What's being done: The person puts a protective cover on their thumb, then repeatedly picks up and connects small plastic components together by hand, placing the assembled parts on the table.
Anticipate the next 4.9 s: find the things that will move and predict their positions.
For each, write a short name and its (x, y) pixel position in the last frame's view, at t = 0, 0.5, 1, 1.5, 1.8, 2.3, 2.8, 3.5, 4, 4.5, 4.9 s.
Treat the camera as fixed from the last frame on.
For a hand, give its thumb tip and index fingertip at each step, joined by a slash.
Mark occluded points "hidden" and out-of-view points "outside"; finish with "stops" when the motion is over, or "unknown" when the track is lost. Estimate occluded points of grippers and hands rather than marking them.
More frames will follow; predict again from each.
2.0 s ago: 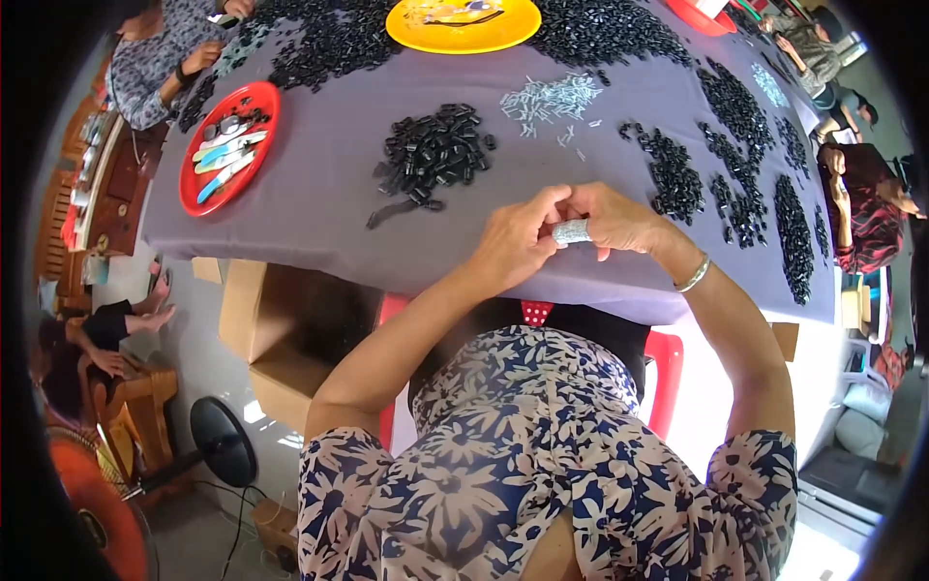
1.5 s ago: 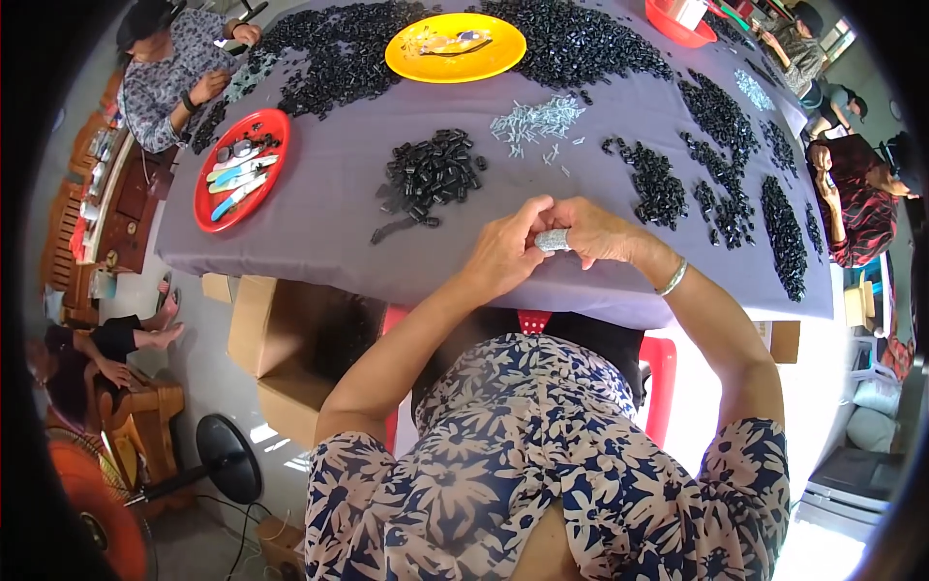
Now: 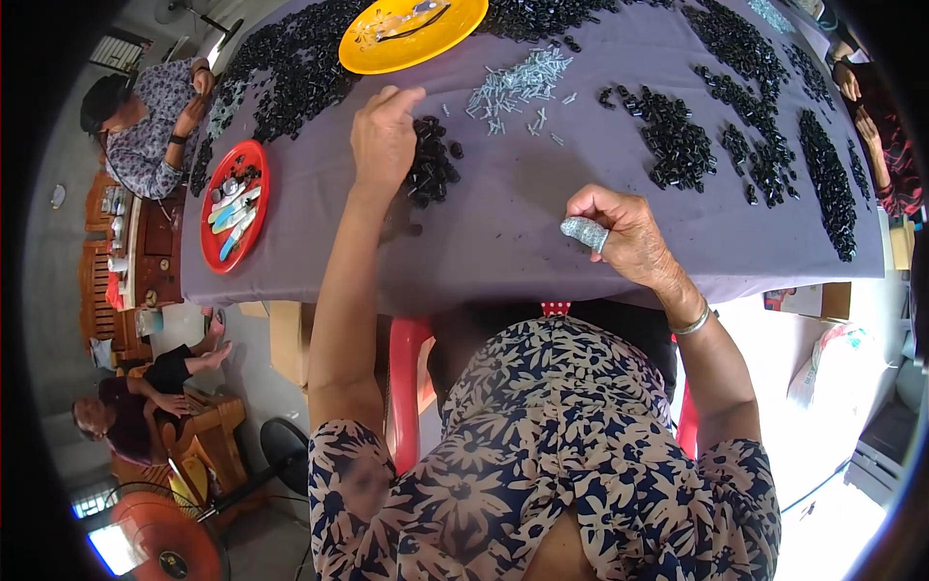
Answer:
left hand: (408, 114)/(426, 98) (488, 205)/(497, 181) (464, 139)/(443, 92) (525, 160)/(499, 109) (525, 192)/(502, 142) (547, 254)/(540, 247) unknown
right hand: (568, 227)/(573, 224) (569, 226)/(576, 224) (567, 227)/(574, 225) (567, 227)/(573, 225) (569, 226)/(576, 223) (574, 224)/(579, 221) (597, 199)/(593, 215) (489, 102)/(485, 95) (478, 105)/(477, 101) (280, 159)/(285, 155) (391, 121)/(385, 123)

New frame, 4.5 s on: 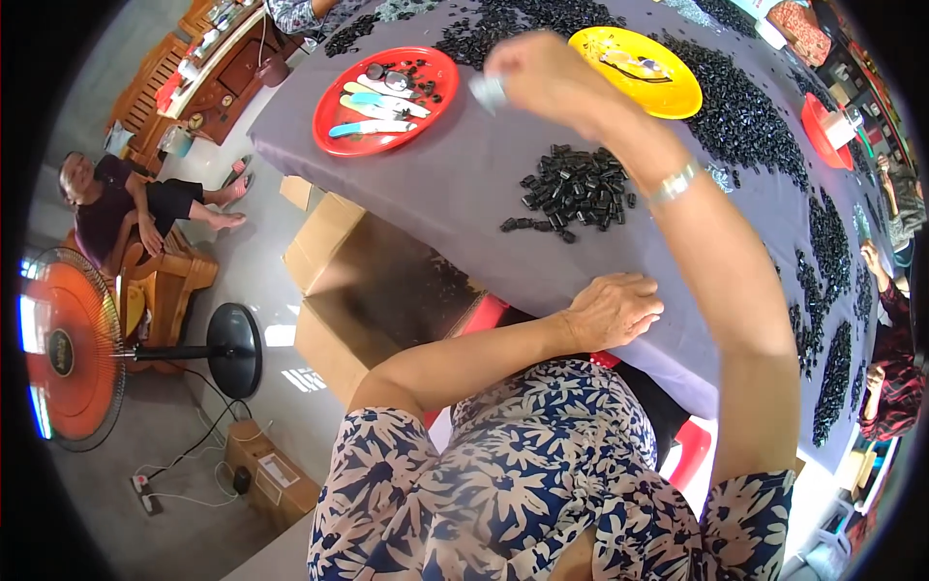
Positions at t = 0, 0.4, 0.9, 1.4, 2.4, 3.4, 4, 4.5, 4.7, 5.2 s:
left hand: (651, 319)/(649, 313) (646, 320)/(647, 315) (636, 313)/(639, 308) (635, 316)/(638, 309) (635, 316)/(638, 309) (658, 310)/(664, 302) (658, 315)/(665, 306) (660, 293)/(674, 270) (656, 294)/(671, 279) (648, 274)/(657, 266)
right hand: (503, 90)/(504, 90) (644, 154)/(635, 150) (741, 315)/(751, 311) (742, 252)/(746, 242) (718, 284)/(718, 269) (734, 270)/(730, 254) (733, 263)/(729, 253) (671, 286)/(663, 277) (673, 283)/(657, 272) (701, 266)/(695, 244)

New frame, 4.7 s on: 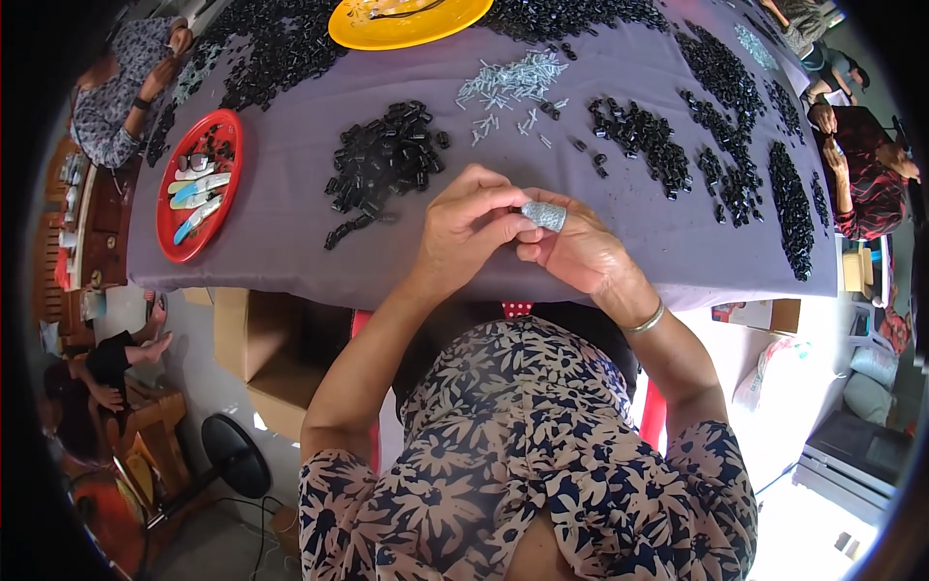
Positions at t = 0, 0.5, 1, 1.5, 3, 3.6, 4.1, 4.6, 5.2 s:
small black plastic component: (517, 209) (509, 194) (509, 194) (508, 189) (511, 192) (492, 182) (510, 194) (511, 190) (512, 185)
left hand: (521, 221)/(526, 198) (505, 203)/(509, 191) (512, 202)/(514, 192) (511, 200)/(507, 185) (510, 202)/(509, 192) (497, 194)/(496, 182) (510, 202)/(515, 188) stops
right hand: (533, 200)/(512, 197) (569, 161)/(549, 141) (581, 147)/(570, 128) (532, 169)/(533, 160) (536, 190)/(526, 161) (633, 166)/(626, 158) (613, 178)/(608, 168) (588, 147)/(591, 134) (531, 180)/(526, 169)

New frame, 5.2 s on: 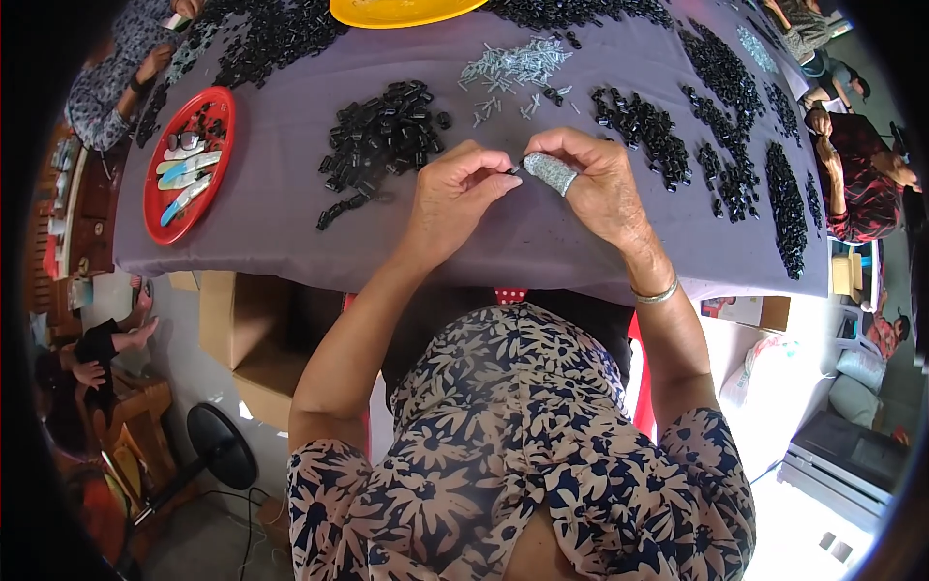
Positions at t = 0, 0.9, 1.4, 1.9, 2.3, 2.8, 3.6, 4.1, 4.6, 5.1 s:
left hand: (513, 183)/(512, 169) (517, 205)/(520, 152) (513, 210)/(508, 153) (520, 212)/(509, 147) (510, 213)/(511, 155) (451, 161)/(452, 146) (511, 195)/(514, 177) (511, 198)/(511, 183) (512, 194)/(508, 181) (505, 185)/(499, 169)
right hand: (532, 165)/(528, 153) (524, 197)/(529, 189) (517, 210)/(525, 204) (508, 198)/(522, 204) (510, 199)/(512, 200) (621, 153)/(618, 149) (522, 190)/(513, 179) (613, 109)/(610, 100) (561, 124)/(565, 121) (508, 168)/(510, 161)

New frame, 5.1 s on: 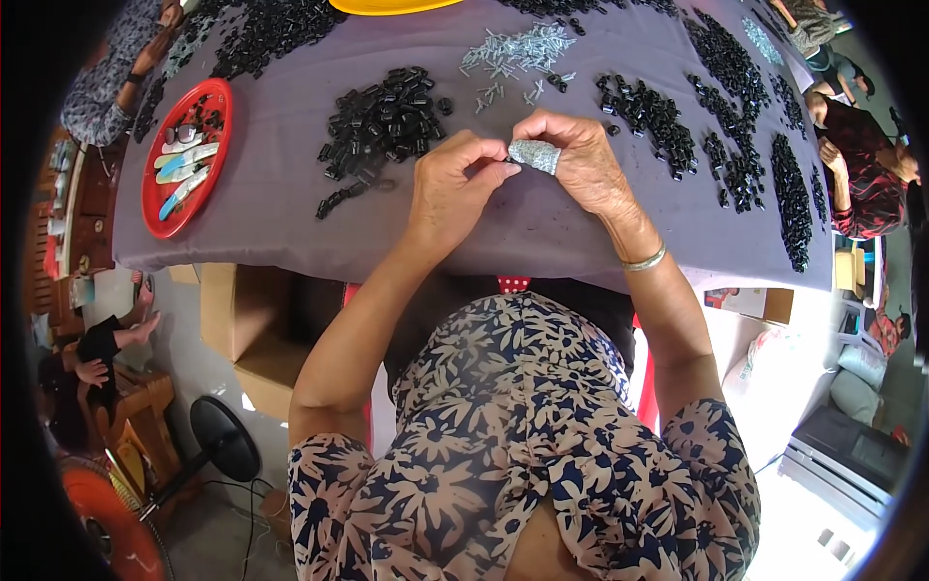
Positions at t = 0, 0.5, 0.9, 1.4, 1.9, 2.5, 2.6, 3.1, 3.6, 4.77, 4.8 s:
small black plastic component: hidden hidden hidden hidden hidden (562, 126) (541, 145) (518, 167) (517, 171) hidden hidden
left hand: (509, 172)/(502, 156) (514, 176)/(502, 165) (508, 178)/(507, 171) (501, 179)/(502, 168) (514, 182)/(508, 173) (517, 181)/(510, 172) (516, 181)/(509, 173) (515, 185)/(508, 176) (508, 180)/(506, 169) (510, 176)/(514, 121) (511, 177)/(515, 122)
right hand: (512, 154)/(514, 148) (518, 164)/(524, 152) (526, 166)/(525, 159) (522, 173)/(518, 164) (630, 135)/(620, 119) (569, 139)/(561, 126) (546, 155)/(539, 141) (530, 171)/(523, 158) (529, 172)/(524, 161) (510, 172)/(516, 171) (509, 171)/(515, 170)

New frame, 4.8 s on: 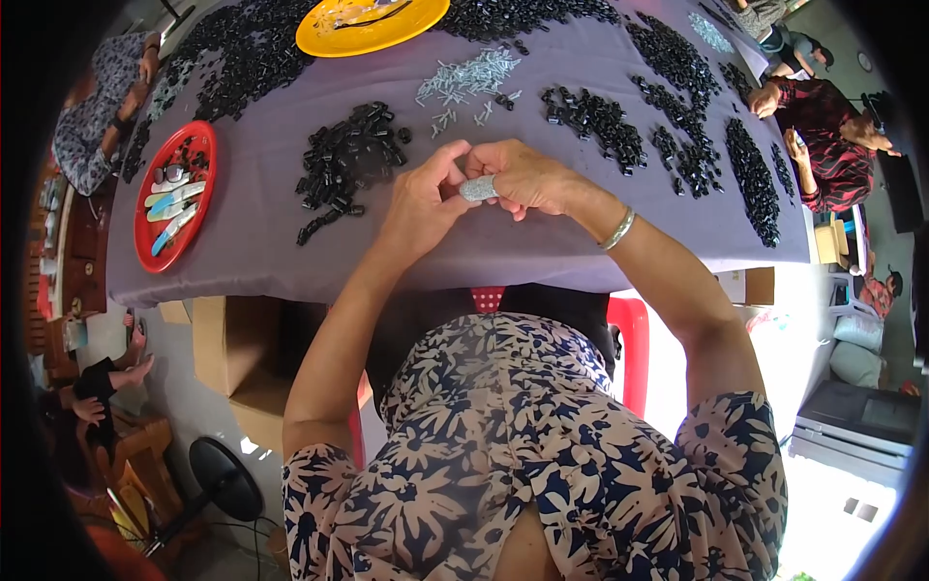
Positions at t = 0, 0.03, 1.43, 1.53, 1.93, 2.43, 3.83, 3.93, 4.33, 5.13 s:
small black plastic component: hidden hidden (472, 196) (474, 194) (472, 189) (466, 184) (466, 183) (463, 182) (466, 178) hidden
left hand: (470, 196)/(468, 145) (471, 197)/(469, 146) (477, 208)/(474, 192) (475, 205)/(470, 191) (473, 200)/(465, 185) stops
right hand: (469, 192)/(475, 191) (468, 191)/(475, 190) (477, 184)/(476, 194) (485, 164)/(481, 170) (500, 127)/(487, 115) (509, 129)/(490, 118) (522, 137)/(511, 128) (513, 144)/(508, 135) (477, 176)/(469, 165) (479, 183)/(469, 181)

